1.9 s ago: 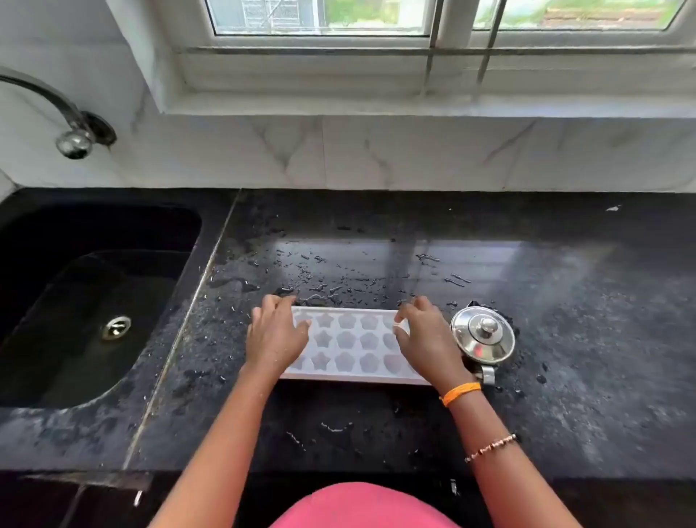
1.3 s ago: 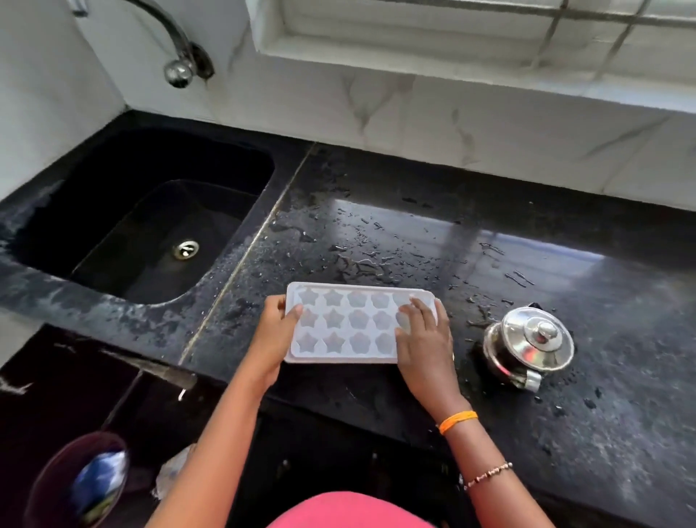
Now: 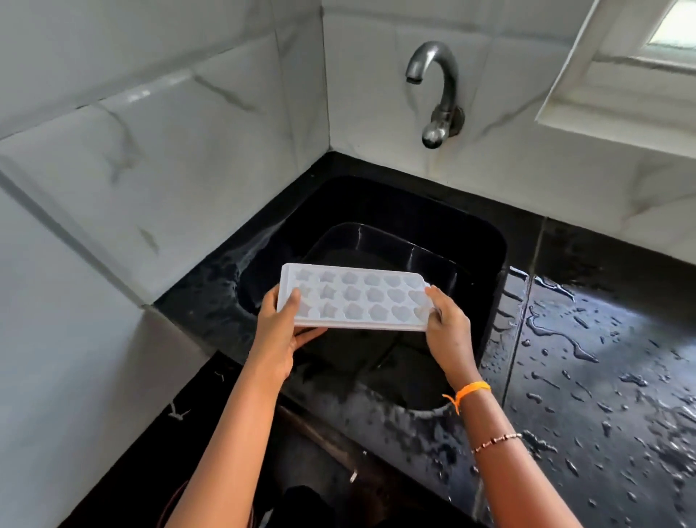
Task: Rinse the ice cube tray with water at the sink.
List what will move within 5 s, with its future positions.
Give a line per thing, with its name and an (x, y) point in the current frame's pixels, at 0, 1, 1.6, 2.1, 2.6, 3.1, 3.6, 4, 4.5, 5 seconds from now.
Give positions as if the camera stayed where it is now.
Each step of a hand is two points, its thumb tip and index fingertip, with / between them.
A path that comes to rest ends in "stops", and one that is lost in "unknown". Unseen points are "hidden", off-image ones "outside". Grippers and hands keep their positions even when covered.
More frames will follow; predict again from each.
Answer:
white ice cube tray: (357, 297) (400, 212) (427, 212) (437, 198) (430, 193) (408, 193) (399, 193) (389, 180) (378, 173) (364, 175)
left hand: (298, 288)/(295, 278) (353, 195)/(360, 189) (377, 194)/(381, 184) (390, 176)/(396, 166) (384, 169)/(388, 159) (363, 175)/(367, 167) (373, 187)/(386, 189) (377, 183)/(379, 175) (369, 174)/(371, 168) (370, 183)/(366, 169)
right hand: (436, 312)/(427, 287) (434, 160)/(425, 139) (417, 168)/(418, 142) (399, 175)/(401, 177) (392, 170)/(393, 168) (382, 181)/(387, 177) (379, 173)/(387, 167) (384, 174)/(386, 166) (389, 169)/(394, 164) (390, 174)/(399, 169)

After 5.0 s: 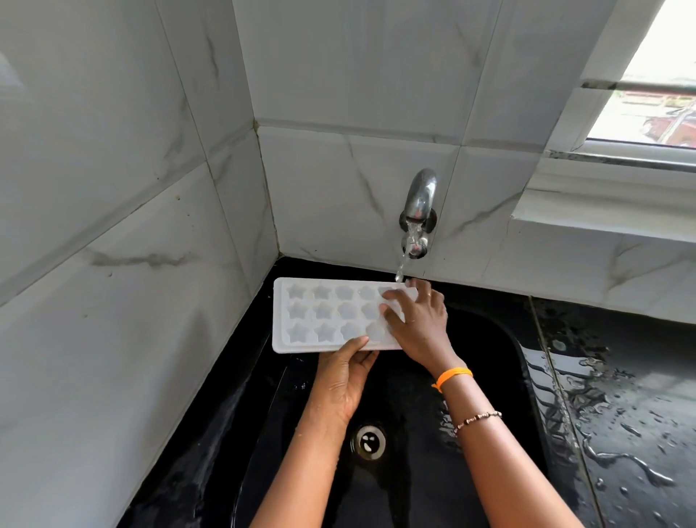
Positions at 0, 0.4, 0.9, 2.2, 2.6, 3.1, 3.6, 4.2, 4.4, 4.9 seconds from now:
white ice cube tray: (355, 315) (344, 318) (339, 326) (370, 306) (389, 298) (407, 300) (426, 305) (447, 315) stops
left hand: (372, 334)/(358, 310) (363, 341)/(345, 316) (358, 345)/(338, 321) (340, 309)/(364, 303) (356, 303)/(383, 296) (355, 301)/(398, 296) (365, 298)/(408, 294) (368, 304)/(428, 305) (365, 307)/(424, 305) (368, 303)/(420, 302)
right hand: (385, 305)/(389, 293) (387, 304)/(395, 288) (384, 307)/(390, 297) (399, 317)/(409, 297) (401, 311)/(401, 298) (401, 306)/(396, 296) (398, 303)/(391, 291) (384, 294)/(384, 290) (388, 305)/(380, 294) (387, 322)/(376, 319)

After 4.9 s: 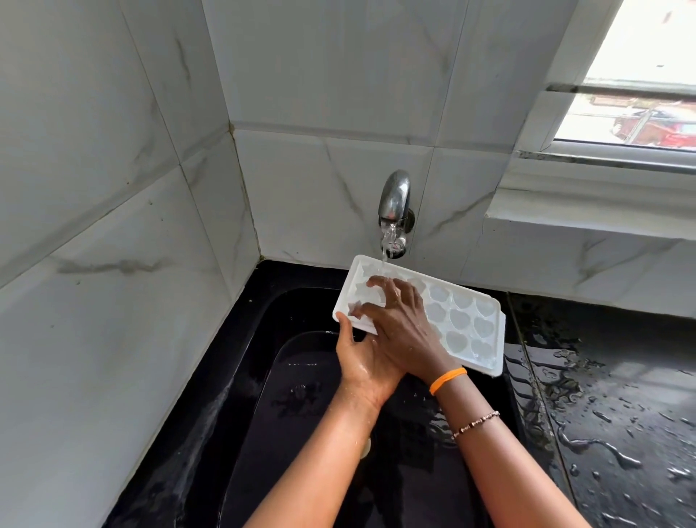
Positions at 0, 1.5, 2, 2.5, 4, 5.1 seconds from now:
white ice cube tray: (420, 315) (347, 287) (340, 299) (354, 317) (396, 327) (357, 306)
left hand: (347, 303)/(399, 300) (367, 302)/(367, 292) (350, 313)/(353, 304) (367, 334)/(365, 319) (343, 297)/(363, 286) (312, 283)/(326, 272)
right hand: (366, 321)/(355, 319) (400, 340)/(368, 314) (400, 351)/(379, 320) (375, 337)/(369, 318) (347, 302)/(350, 272) (383, 329)/(397, 310)

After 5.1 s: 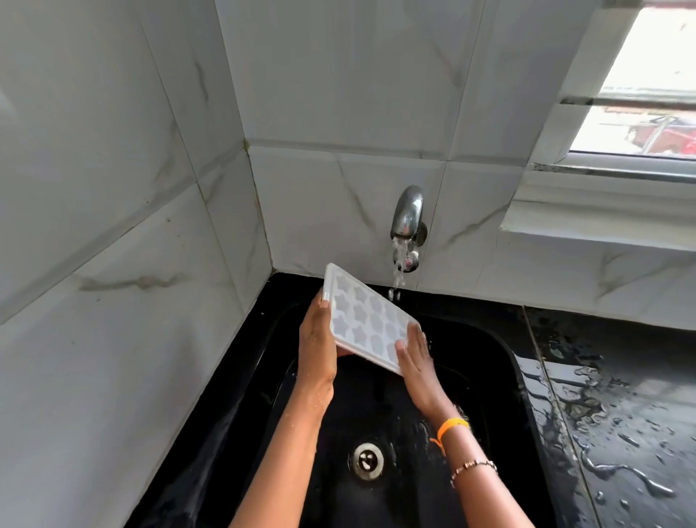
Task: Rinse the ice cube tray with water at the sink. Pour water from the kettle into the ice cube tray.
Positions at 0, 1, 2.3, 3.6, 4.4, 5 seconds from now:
white ice cube tray: (370, 320) (379, 356) (463, 415) outside outside outside
left hand: (326, 297)/(339, 285) (405, 355)/(388, 324) (466, 414)/(472, 400) outside outside outside
right hand: (397, 343)/(411, 323) (411, 272)/(402, 250) (489, 453)/(485, 419) outside outside outside

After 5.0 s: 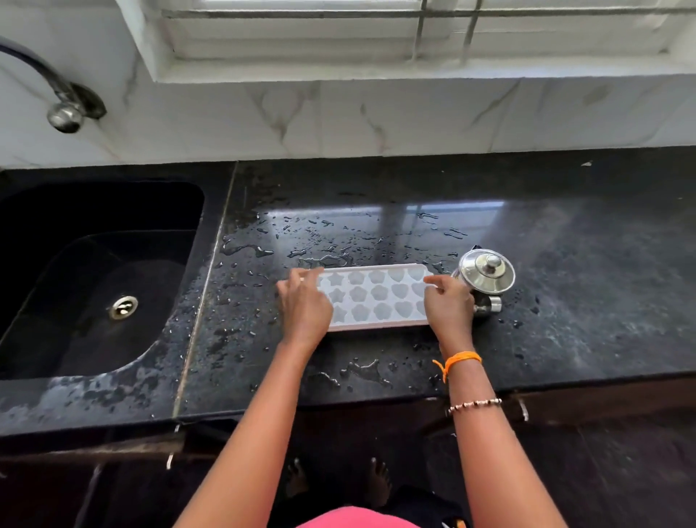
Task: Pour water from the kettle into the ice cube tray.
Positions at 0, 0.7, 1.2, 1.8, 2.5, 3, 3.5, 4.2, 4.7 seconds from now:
small steel kettle with lid: (482, 281) (482, 281) (475, 281) (405, 249) (379, 257) (374, 257) (373, 259) (368, 259) (366, 259)
left hand: (314, 293)/(317, 267) (428, 344)/(433, 301) (432, 341)/(436, 301) (338, 291)/(322, 258) (338, 310)/(303, 268) (337, 308)/(302, 269) (340, 311)/(302, 268) stops
right hand: (432, 289)/(426, 278) (496, 296)/(487, 307) (504, 285)/(499, 301) (438, 234)/(441, 236) (395, 226)/(400, 234) (382, 223)/(383, 235) (378, 224)/(380, 231) (370, 222)/(369, 229) (368, 222)/(367, 230)

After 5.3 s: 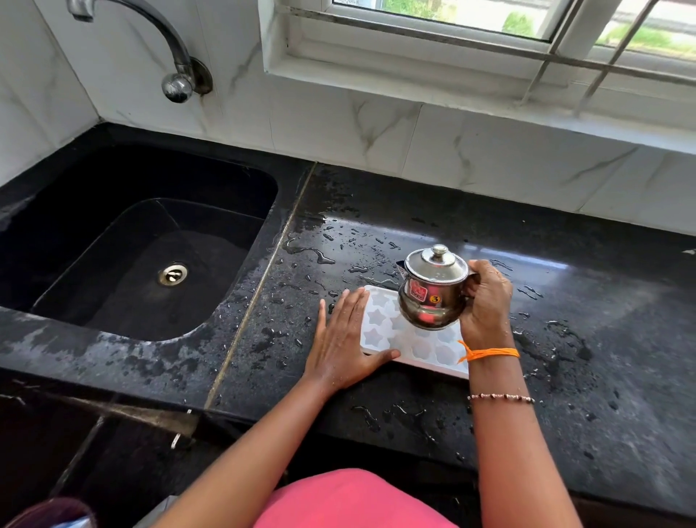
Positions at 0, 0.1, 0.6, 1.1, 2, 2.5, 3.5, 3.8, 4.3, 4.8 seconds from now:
small steel kettle with lid: (433, 287) (438, 291) (450, 308) (451, 309) (458, 304) (470, 315) (476, 317) (476, 318) (481, 312) (498, 326)
left hand: (401, 351)/(364, 287) (399, 353)/(373, 293) (397, 365)/(392, 319) (395, 365)/(393, 322) (401, 372)/(399, 326) (409, 365)/(419, 344) (408, 364)/(418, 344) (408, 363)/(418, 344) (419, 371)/(421, 342) (427, 375)/(435, 348)
right hand: (465, 260)/(469, 266) (469, 262)/(474, 273) (479, 276)/(489, 288) (479, 279)/(492, 288) (488, 280)/(498, 286) (504, 284)/(515, 296) (511, 283)/(522, 297) (510, 285)/(523, 298) (518, 286)/(522, 292) (535, 296)/(551, 311)

